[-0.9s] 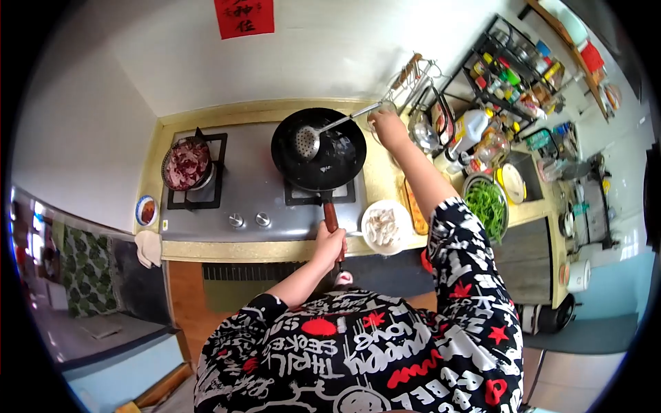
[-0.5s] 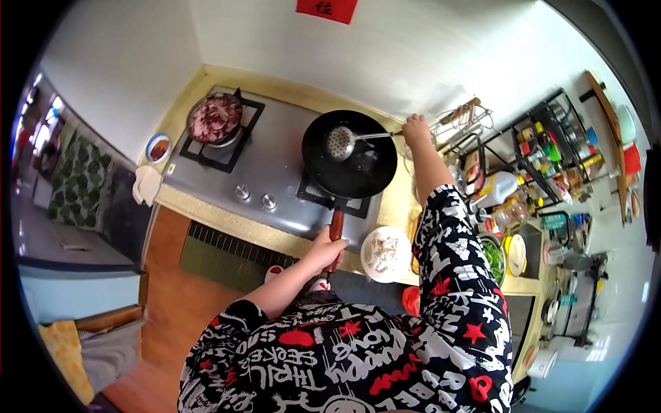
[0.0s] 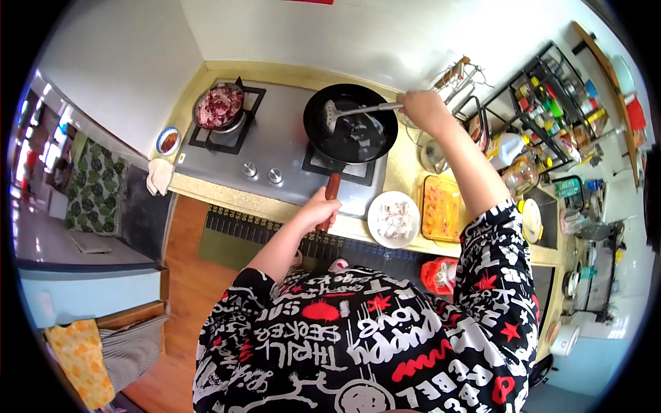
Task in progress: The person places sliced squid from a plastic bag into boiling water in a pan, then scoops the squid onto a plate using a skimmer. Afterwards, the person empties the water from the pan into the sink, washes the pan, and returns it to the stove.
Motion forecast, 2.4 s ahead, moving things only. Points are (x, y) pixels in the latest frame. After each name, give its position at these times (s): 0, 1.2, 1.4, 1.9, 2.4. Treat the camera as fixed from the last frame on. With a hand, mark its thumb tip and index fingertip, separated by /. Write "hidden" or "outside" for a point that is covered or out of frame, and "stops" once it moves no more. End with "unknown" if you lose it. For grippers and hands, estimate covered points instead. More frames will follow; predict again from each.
long-handled metal skimmer: (360, 110) (369, 135) (369, 148) (379, 147) (476, 213)
left hand: (341, 205)/(335, 198) (318, 184)/(318, 192) (306, 180)/(305, 184) (297, 179)/(295, 167) (347, 218)/(350, 210)
right hand: (405, 109)/(408, 105) (384, 200)/(393, 190) (382, 205)/(392, 194) (384, 212)/(393, 204) (451, 251)/(461, 248)

